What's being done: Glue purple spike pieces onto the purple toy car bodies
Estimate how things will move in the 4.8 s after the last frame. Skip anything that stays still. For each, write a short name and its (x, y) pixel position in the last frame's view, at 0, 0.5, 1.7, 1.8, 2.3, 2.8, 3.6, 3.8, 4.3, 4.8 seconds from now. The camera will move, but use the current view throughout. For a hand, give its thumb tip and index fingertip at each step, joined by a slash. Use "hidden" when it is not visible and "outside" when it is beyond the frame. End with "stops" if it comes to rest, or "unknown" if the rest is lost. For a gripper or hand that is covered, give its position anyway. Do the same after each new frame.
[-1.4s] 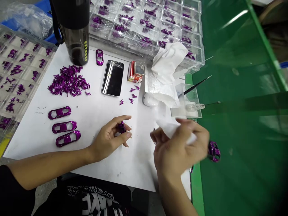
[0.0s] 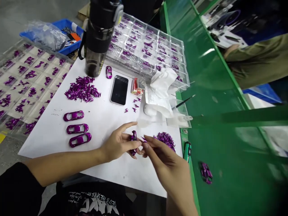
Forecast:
purple toy car body: (134, 142) (142, 146) (142, 147) (140, 147) (136, 143) (136, 141) (135, 141) (142, 148) (147, 146) (170, 177)
thin metal needle tool: (200, 117) (200, 117) (200, 117) (201, 117) (155, 141) (147, 141) hidden hidden hidden hidden
small purple spike piece: (144, 140) (149, 145) hidden hidden hidden hidden hidden hidden hidden hidden
left hand: (146, 146)/(138, 124) (148, 151)/(145, 134) (143, 153)/(143, 139) (138, 149)/(141, 140) (128, 145)/(135, 141) (129, 144)/(135, 139) (132, 144)/(134, 140) (136, 149)/(142, 145) (145, 153)/(147, 142) (153, 164)/(152, 149)
right hand: (145, 145)/(144, 137) (151, 150)/(149, 144) (192, 132)/(188, 126) (203, 120)/(204, 115) (181, 141)/(196, 139) (156, 138)/(168, 134) unknown

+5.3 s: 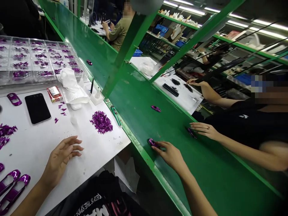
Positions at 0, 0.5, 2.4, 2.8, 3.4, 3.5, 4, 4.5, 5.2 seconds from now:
purple toy car body: (153, 143) (73, 149) (68, 140) (68, 140) (70, 142) (70, 142) (70, 141) (71, 143) (69, 143)
white glue bottle: (73, 119) (73, 119) hidden hidden (79, 120) stops
small purple spike piece: hidden hidden hidden hidden hidden (89, 122) (75, 134) (62, 138) hidden
left hand: (72, 143)/(76, 137) (75, 144)/(74, 135) (68, 137)/(63, 131) (66, 136)/(63, 132) (66, 137)/(65, 135) (66, 137)/(65, 135) (66, 137)/(66, 132) (58, 136)/(66, 133) (57, 135)/(62, 135)
right hand: (149, 141)/(155, 143) (70, 159)/(73, 148) unknown

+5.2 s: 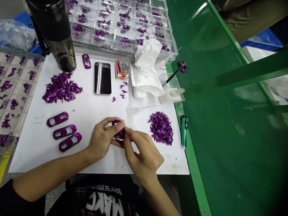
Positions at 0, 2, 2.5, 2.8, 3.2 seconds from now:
purple toy car body: (119, 130) (108, 178) (106, 176) (108, 176) (108, 188)
left hand: (125, 121)/(123, 122) (117, 192)/(116, 177) (119, 186)/(112, 181) (118, 189)/(111, 184) (122, 206)/(118, 168)
right hand: (127, 134)/(123, 127) (106, 180)/(107, 169) (102, 179)/(109, 168) (104, 178)/(107, 168) (120, 190)/(120, 180)

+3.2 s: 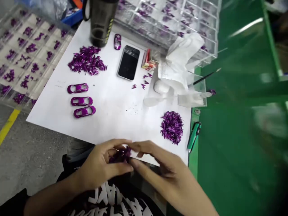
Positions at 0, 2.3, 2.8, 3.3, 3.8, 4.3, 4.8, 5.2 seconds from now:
purple toy car body: (121, 155) (139, 107) (139, 107) (137, 106) (138, 119) (137, 119) (134, 109) (137, 112)
white glue bottle: (154, 101) hidden (180, 143) (183, 108) (173, 105) (165, 104) (157, 102) (157, 102)
small purple spike piece: hidden hidden hidden hidden hidden hidden (152, 111) (145, 111)
left hand: (133, 171)/(131, 143) (158, 114)/(147, 98) (157, 114)/(147, 98) (151, 111)/(147, 98) (145, 124)/(147, 121) (141, 126)/(148, 120) (147, 109)/(144, 101) (149, 112)/(145, 103)

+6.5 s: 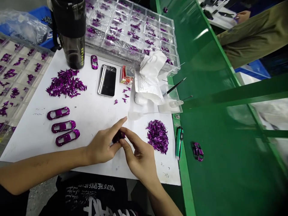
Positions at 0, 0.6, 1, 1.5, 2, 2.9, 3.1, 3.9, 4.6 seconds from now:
purple toy car body: (119, 137) (116, 138) (117, 135) (115, 134) (114, 133) (131, 152) (144, 169) outside hidden
purple toy car body: (198, 151) (198, 151) (198, 151) (198, 151) (198, 151) (198, 151) (198, 151) (206, 177) (117, 136)
thin metal needle tool: (188, 98) (184, 101) (137, 135) (133, 132) (144, 132) hidden hidden hidden hidden
left hand: (123, 143)/(125, 117) (117, 140)/(121, 134) (112, 137)/(118, 135) (116, 136)/(117, 132) (119, 137)/(117, 132) (131, 153)/(132, 138) (135, 167)/(139, 150) (133, 150)/(137, 146) (126, 133)/(121, 120)
right hand: (121, 139)/(117, 126) (191, 97)/(191, 93) (162, 131)/(172, 125) (141, 131)/(154, 125) (163, 133)/(177, 124) (128, 166)/(132, 149) (130, 178)/(133, 166) (188, 180)/(191, 176) (137, 116)/(135, 107)

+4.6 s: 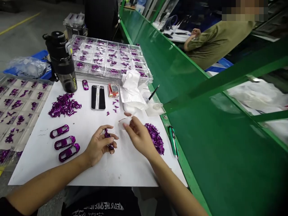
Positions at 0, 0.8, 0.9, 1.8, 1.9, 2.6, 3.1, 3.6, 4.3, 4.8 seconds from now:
purple toy car body: (108, 140) (107, 132) (107, 132) (107, 134) (107, 135) (108, 138) (106, 137) (106, 135) stops
white glue bottle: (126, 123) hidden hidden (137, 122) (126, 119) (120, 122) stops
small purple spike piece: hidden hidden hidden hidden hidden (138, 136) (138, 130) (110, 132) hidden hidden
left hand: (116, 137)/(112, 128) (119, 136)/(113, 125) (118, 136)/(113, 125) (114, 134)/(112, 124) (114, 134)/(112, 125) (114, 135)/(112, 129) (114, 134)/(110, 129) (108, 127)/(110, 130) stops

